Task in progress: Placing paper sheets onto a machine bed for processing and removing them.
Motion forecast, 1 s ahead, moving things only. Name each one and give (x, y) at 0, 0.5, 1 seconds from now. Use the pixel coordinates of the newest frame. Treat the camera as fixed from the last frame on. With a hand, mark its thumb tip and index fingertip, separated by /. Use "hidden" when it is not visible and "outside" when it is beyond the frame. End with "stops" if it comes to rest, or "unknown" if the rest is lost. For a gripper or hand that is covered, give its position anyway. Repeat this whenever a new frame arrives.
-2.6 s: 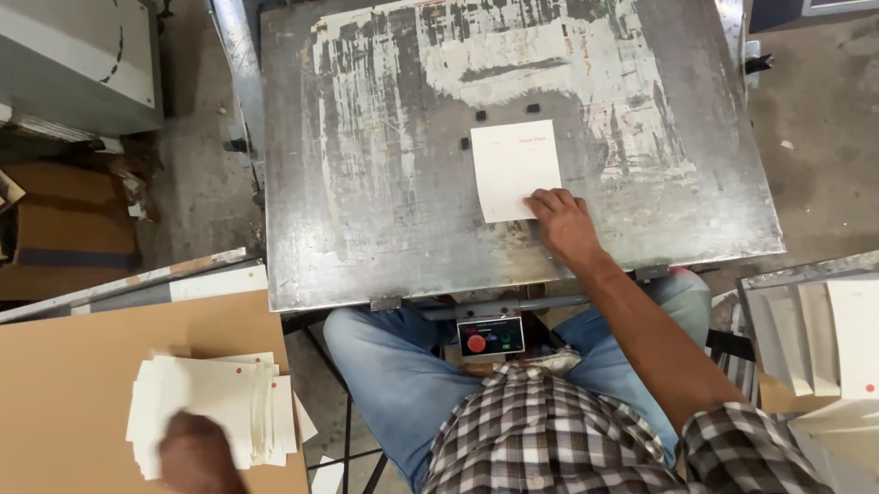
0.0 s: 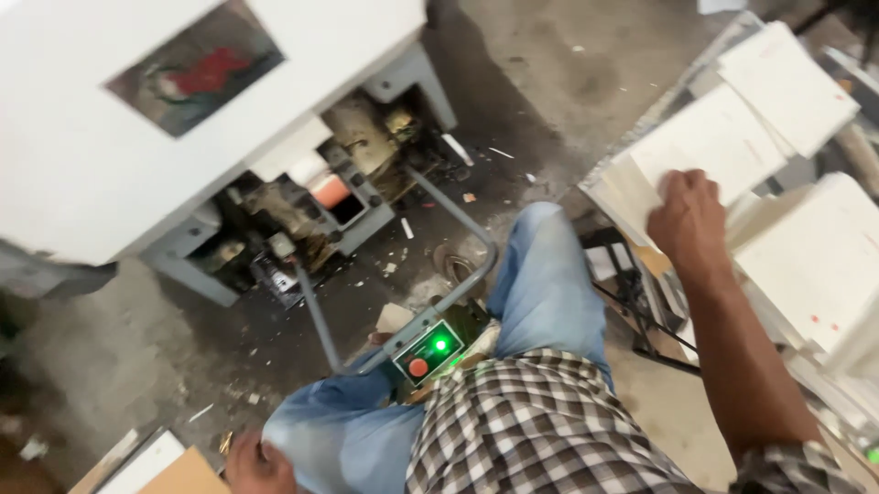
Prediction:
white printed paper sheet: hidden (236, 110) (333, 195)
left hand: (275, 452)/(266, 439) (312, 214)/(303, 206) (351, 241)/(350, 235)

